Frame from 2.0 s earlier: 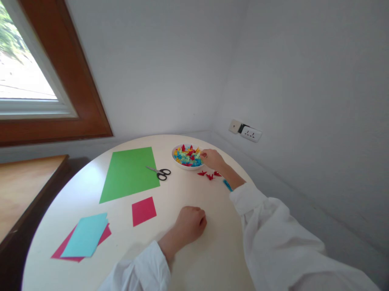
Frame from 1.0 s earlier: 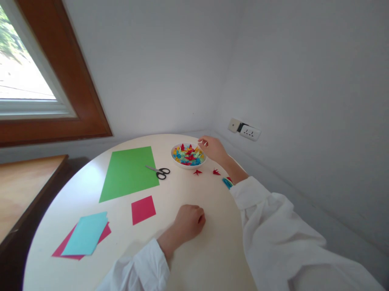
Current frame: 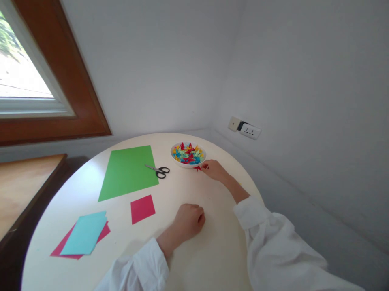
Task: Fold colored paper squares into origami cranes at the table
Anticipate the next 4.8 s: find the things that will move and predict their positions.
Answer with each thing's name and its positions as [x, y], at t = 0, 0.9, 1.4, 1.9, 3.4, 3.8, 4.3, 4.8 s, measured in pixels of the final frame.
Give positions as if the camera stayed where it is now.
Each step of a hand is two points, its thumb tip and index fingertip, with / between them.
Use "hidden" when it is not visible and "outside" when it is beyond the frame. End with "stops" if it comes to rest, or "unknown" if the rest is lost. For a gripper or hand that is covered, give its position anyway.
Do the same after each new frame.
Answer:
red paper square: [143, 209] [143, 209] [143, 209] [143, 209] [143, 209] [143, 209] [147, 206] [150, 205]
red origami crane: hidden [214, 167] [189, 149] hidden hidden hidden hidden hidden
left hand: [200, 215]/[199, 222] [199, 214]/[199, 221] [199, 215]/[199, 222] [200, 215]/[200, 222] [194, 208]/[196, 214] [170, 209]/[169, 196] [155, 208]/[146, 195] [155, 206]/[152, 199]
right hand: [202, 168]/[201, 171] [212, 169]/[211, 168] [189, 144]/[189, 136] [186, 162]/[185, 159] [197, 191]/[189, 188] [197, 192]/[190, 191] [196, 191]/[190, 192] [195, 192]/[188, 189]

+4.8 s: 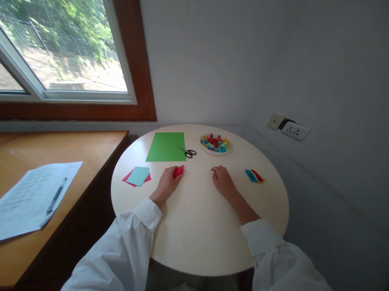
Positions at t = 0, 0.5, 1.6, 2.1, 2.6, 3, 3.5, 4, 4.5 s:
red paper square: [178, 171] [190, 175] [194, 175] [195, 177] [194, 177] [193, 175] stops
white bowl of paper cranes: [216, 145] [216, 145] [216, 145] [215, 147] [213, 151] [215, 153] stops
left hand: [181, 174]/[180, 170] [194, 177]/[197, 174] [187, 178]/[190, 181] [186, 181]/[191, 182] [185, 181]/[190, 181] stops
right hand: [216, 174]/[209, 171] [196, 176]/[190, 172] [222, 157]/[220, 151] [218, 157]/[221, 157] [216, 162]/[217, 163] [203, 161]/[204, 163] [235, 147]/[231, 148] [234, 149]/[231, 151] [234, 140]/[232, 142]

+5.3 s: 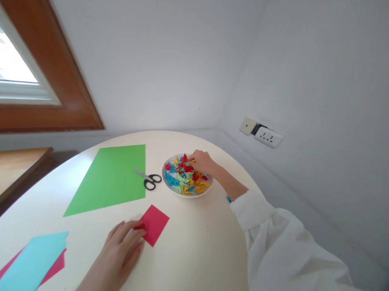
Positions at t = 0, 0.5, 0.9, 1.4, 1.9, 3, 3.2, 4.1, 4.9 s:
red paper square: [153, 225] [152, 225] [147, 226] [142, 214] [142, 214] [160, 229] [159, 230] [161, 227] [164, 235]
white bowl of paper cranes: [187, 176] [187, 176] [189, 174] [188, 168] stops
left hand: [141, 243]/[146, 235] [141, 239]/[146, 236] [137, 238]/[145, 224] [141, 247]/[144, 218] outside/[154, 285] [150, 255]/[158, 234] [154, 251]/[160, 233] [151, 240]/[156, 240] [153, 244]/[155, 249]
right hand: [190, 162]/[188, 163] [191, 177]/[186, 180] [183, 218]/[181, 197] [182, 210]/[185, 186] outside/[165, 266] [163, 247]/[157, 235] [161, 249]/[157, 230] [170, 236]/[166, 239] [169, 229]/[167, 231]

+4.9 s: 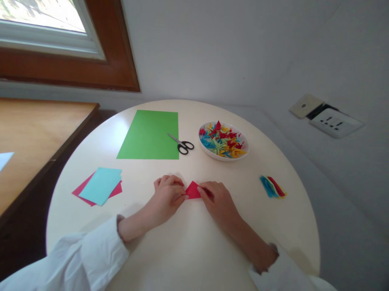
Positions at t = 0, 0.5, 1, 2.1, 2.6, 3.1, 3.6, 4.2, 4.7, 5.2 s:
left hand: [186, 195]/[186, 200] [181, 191]/[182, 193] [199, 235]/[199, 207] [199, 243]/[204, 215] stops

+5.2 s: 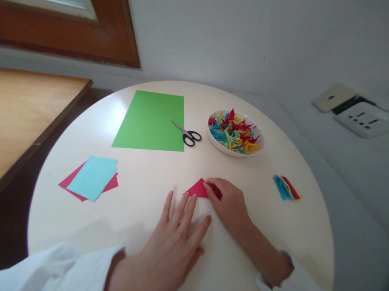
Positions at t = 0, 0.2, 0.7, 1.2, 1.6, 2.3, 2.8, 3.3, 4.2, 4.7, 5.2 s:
left hand: [206, 249]/[211, 218] [205, 249]/[211, 218] [207, 249]/[208, 219] [206, 245]/[207, 217] [205, 229]/[203, 200] [207, 221]/[208, 196] [216, 220]/[218, 196] [215, 217]/[212, 196] [192, 219]/[191, 200] [186, 221]/[185, 202] [199, 210]/[199, 189]
right hand: [208, 184]/[204, 186] [208, 184]/[204, 186] [208, 183]/[204, 185] [208, 184]/[203, 186] [207, 185]/[204, 185] [220, 181]/[216, 176] [227, 180]/[221, 175] [223, 203]/[211, 197] [209, 212]/[203, 200] [214, 210]/[210, 201] [220, 205]/[215, 198]

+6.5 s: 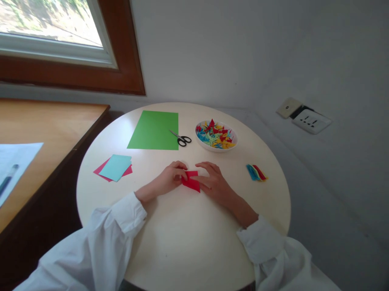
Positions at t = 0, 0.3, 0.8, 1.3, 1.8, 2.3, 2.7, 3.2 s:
left hand: [182, 179]/[187, 183] [180, 183]/[187, 181] [177, 190]/[183, 188] [181, 182]/[180, 187] [180, 181]/[179, 188] stops
right hand: [200, 180]/[191, 180] [199, 182]/[192, 181] [196, 182]/[193, 184] [193, 177]/[192, 179] stops

